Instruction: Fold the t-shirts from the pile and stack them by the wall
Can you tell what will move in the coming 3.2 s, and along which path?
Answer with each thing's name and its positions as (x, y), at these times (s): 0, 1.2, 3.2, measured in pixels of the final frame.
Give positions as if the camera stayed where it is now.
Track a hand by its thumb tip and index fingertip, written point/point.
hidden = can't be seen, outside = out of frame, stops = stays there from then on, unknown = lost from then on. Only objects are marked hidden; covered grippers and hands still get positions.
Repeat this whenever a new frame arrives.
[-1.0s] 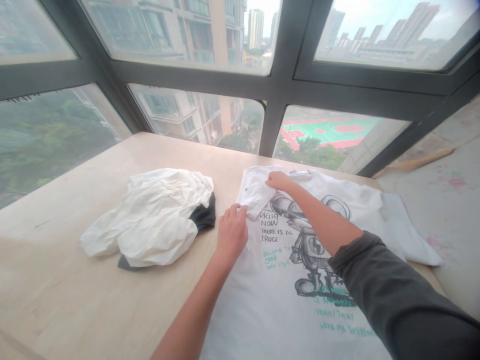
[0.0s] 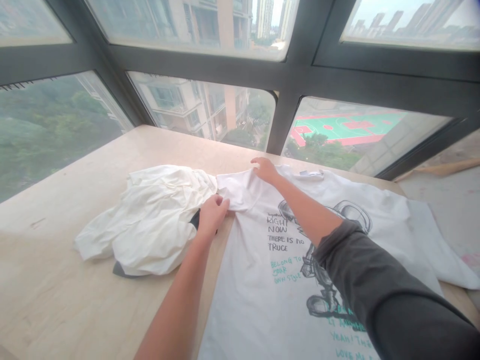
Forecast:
right hand: (255, 169)/(250, 163) (240, 159)/(233, 159) (252, 177)/(254, 179)

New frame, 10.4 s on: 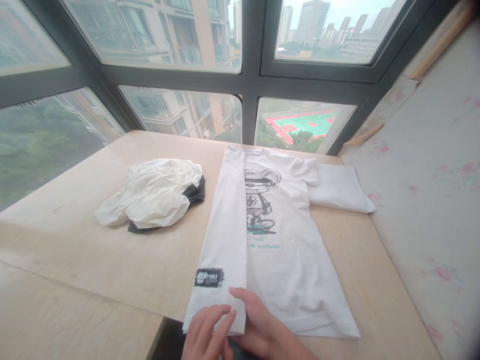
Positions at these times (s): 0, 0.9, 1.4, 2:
left hand: (216, 334)/(234, 318) (177, 324)/(187, 306) unknown
right hand: (230, 289)/(220, 304) (225, 306)/(220, 310) (282, 271)/(274, 254) (261, 271)/(262, 245)

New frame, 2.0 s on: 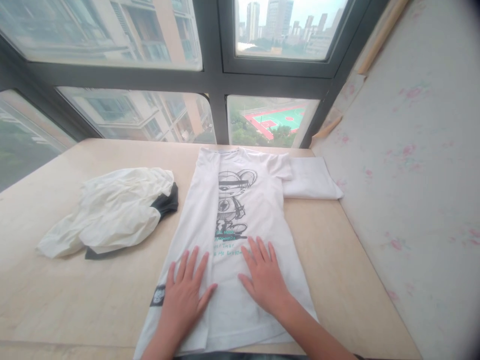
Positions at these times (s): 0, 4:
white t-shirt with koala print: (234, 245) (236, 221)
left hand: (212, 282)/(208, 256) (260, 155)/(252, 157)
right hand: (243, 276)/(242, 248) (271, 157)/(273, 154)

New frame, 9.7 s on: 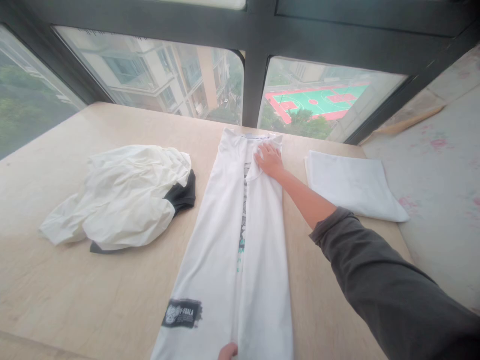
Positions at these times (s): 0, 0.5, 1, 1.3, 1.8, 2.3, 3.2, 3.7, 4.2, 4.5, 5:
white t-shirt with koala print: (239, 250) (237, 252) (237, 259) (242, 259) (263, 257) (267, 262) (284, 324) (265, 252) (262, 249) (263, 248) (264, 274)
right hand: (257, 155)/(259, 148) (252, 180)/(246, 180) (250, 203)/(247, 190) (246, 215)/(245, 198) (271, 248)/(270, 226) outside/(294, 340) outside (305, 227)/(310, 232) (308, 225)/(302, 213) (277, 241)/(268, 225) (278, 261)/(268, 242)

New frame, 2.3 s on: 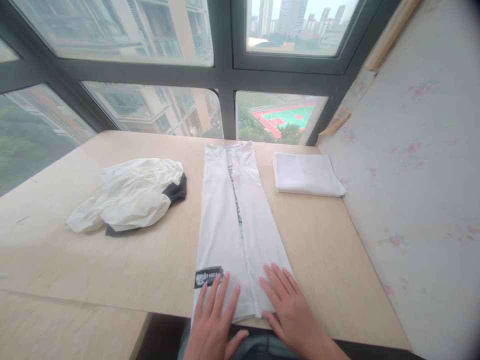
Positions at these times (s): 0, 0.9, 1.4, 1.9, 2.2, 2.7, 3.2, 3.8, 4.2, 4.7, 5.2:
white t-shirt with koala print: (240, 232) (245, 260) (238, 225) (237, 223) (237, 223) (239, 242) (244, 252) (243, 244) stops
right hand: (268, 310)/(259, 280) (324, 332)/(315, 309) (267, 204)/(271, 207) (270, 203)/(266, 196) (248, 217)/(242, 207) (250, 233)/(242, 219) (258, 239)/(251, 229) (262, 179)/(252, 177) (255, 176)/(254, 176) (252, 178)/(248, 177) (241, 195)/(240, 189)

